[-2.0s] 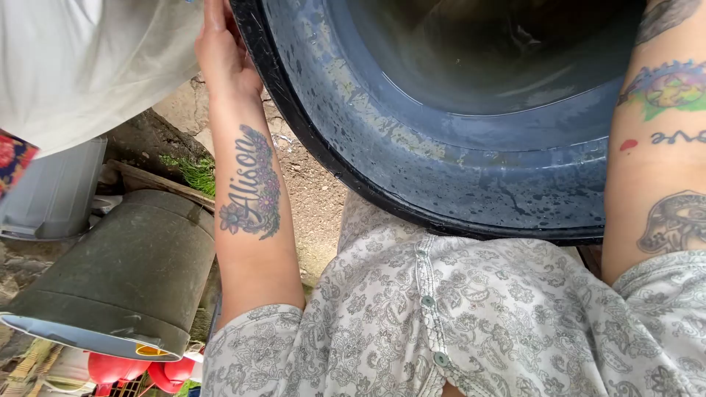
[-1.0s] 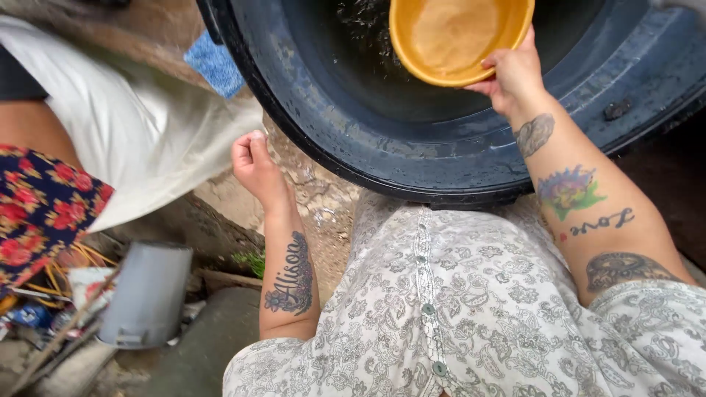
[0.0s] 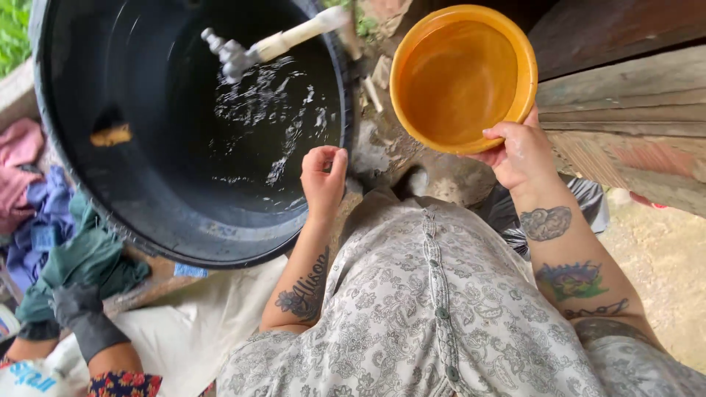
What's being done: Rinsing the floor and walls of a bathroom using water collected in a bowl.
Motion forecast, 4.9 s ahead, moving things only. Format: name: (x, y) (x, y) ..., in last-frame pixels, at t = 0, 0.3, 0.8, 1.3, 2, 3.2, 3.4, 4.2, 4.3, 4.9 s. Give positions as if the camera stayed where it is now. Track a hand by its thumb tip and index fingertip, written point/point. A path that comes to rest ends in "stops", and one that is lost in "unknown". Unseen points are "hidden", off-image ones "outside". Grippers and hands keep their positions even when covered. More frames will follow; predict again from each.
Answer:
yellow plastic bowl: (463, 79) (563, 16) outside outside outside outside outside hidden hidden hidden
left hand: (340, 150)/(336, 153) (437, 87)/(429, 86) outside outside outside outside unknown
right hand: (491, 131)/(507, 85) (578, 73)/(604, 35) outside outside outside outside outside unknown

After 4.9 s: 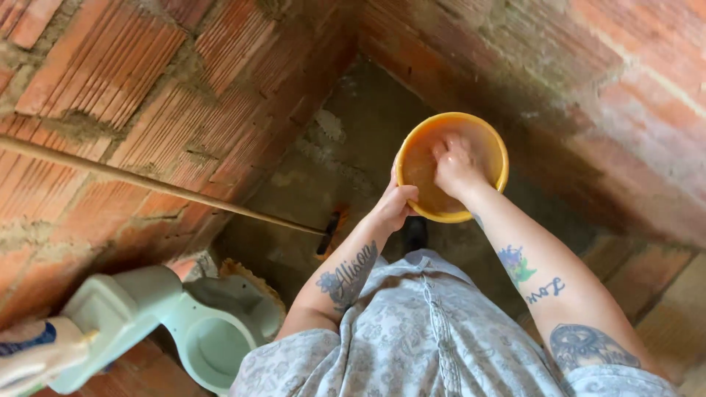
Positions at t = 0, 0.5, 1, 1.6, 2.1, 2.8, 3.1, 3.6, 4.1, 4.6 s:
yellow plastic bowl: (451, 168) (423, 122) (389, 128) outside outside (374, 120) outside outside (371, 101) (316, 122)
left hand: (417, 194)/(407, 152) (395, 155)/(382, 121) (359, 150)/(363, 132) outside outside (347, 121)/(352, 121) outside outside (338, 101)/(352, 109) (290, 141)/(291, 131)
right hand: (439, 159)/(435, 148) (453, 105)/(459, 81) (418, 138)/(403, 137) outside outside (401, 112)/(398, 111) outside outside (402, 82)/(397, 97) (373, 106)/(381, 103)

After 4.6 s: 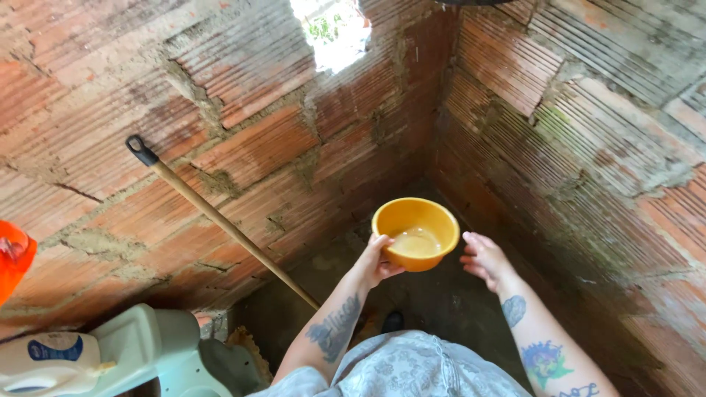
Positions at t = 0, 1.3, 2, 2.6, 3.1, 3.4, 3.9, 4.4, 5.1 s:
yellow plastic bowl: (415, 233) (398, 171) (396, 172) (370, 177) (361, 175) (357, 188) (336, 219) (352, 213) (381, 215)
small white scrap: hidden hidden outside (406, 81) hidden hidden hidden hidden hidden
left hand: (391, 242)/(388, 232) (384, 182)/(370, 183) (381, 183)/(368, 184) (357, 191)/(346, 191) (348, 197)/(346, 195) (343, 210)/(339, 207) (326, 243)/(320, 241) (336, 237)/(330, 233) (354, 234)/(366, 234)
right hand: (467, 235)/(469, 233) outside outside (427, 42)/(424, 42) (346, 25)/(351, 16) outside outside outside (407, 223)/(405, 215)

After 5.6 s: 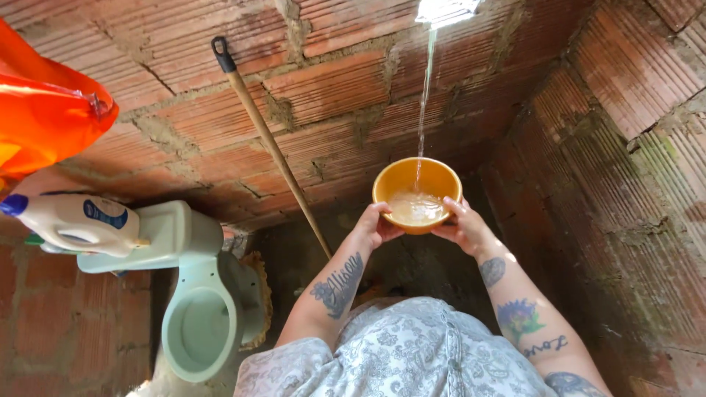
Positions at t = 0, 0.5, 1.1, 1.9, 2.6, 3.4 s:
yellow plastic bowl: (417, 194) (406, 176) (426, 168) (420, 176) (420, 169) (412, 172)
left hand: (391, 207)/(398, 204) (388, 198)/(379, 180) (400, 225)/(385, 237) (464, 235)/(459, 225) (381, 204)/(383, 212) (391, 191)/(382, 181)
right hand: (448, 199)/(445, 190) (464, 148)/(472, 131) (444, 187)/(440, 180) (438, 195)/(428, 188) (443, 187)/(443, 176) (462, 15)/(469, 5)

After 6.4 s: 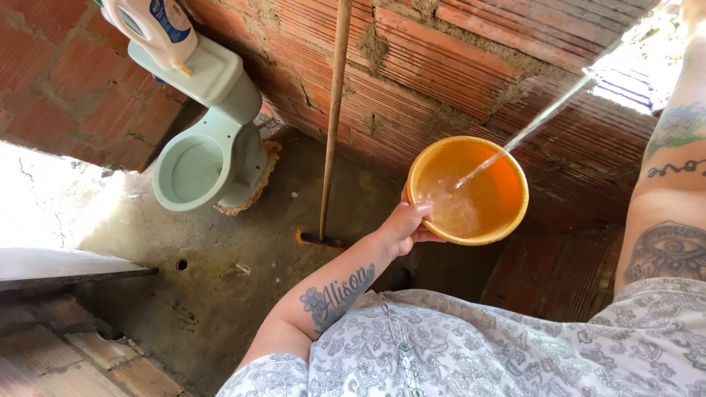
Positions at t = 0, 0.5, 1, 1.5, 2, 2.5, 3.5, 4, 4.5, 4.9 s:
yellow plastic bowl: (468, 190) (466, 190) (455, 198) (439, 202) (443, 215) (440, 219) (439, 209) (442, 212) (436, 217) (428, 207)
left hand: (431, 216)/(423, 181) (429, 217)/(424, 190) (418, 219)/(417, 191) (408, 218)/(414, 201) (409, 226)/(415, 223) (407, 231)/(413, 222) (408, 224)/(414, 208) (410, 226)/(418, 216) (405, 229)/(413, 218) (399, 222)/(406, 217)

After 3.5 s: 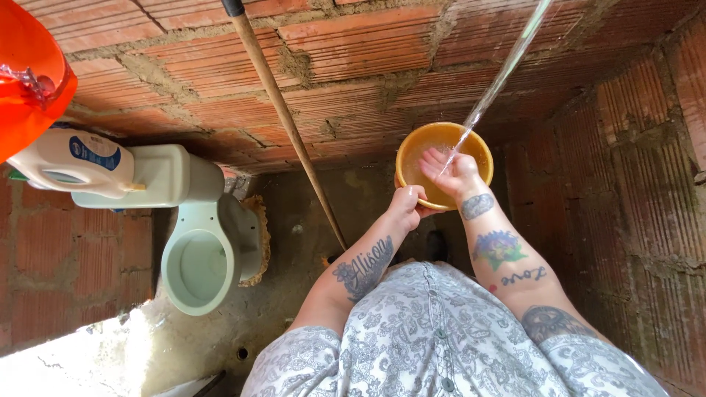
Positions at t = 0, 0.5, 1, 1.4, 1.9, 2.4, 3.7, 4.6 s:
yellow plastic bowl: (443, 165) (447, 166) (444, 173) (432, 170) (436, 167) (439, 170) (430, 177) (441, 181)
left hand: (425, 195)/(420, 178) (428, 196)/(427, 183) (424, 201)/(424, 187) (415, 198)/(417, 190) (418, 196)/(417, 185) (420, 198)/(419, 186) (413, 205)/(404, 186) (404, 177)/(400, 164)
right hand: (450, 151)/(432, 148) (449, 162)/(435, 162) (416, 172)/(417, 171) (416, 168)/(412, 168) (421, 154)/(418, 157) (434, 158)/(433, 160) (418, 167)/(422, 169) (468, 201)/(455, 197)

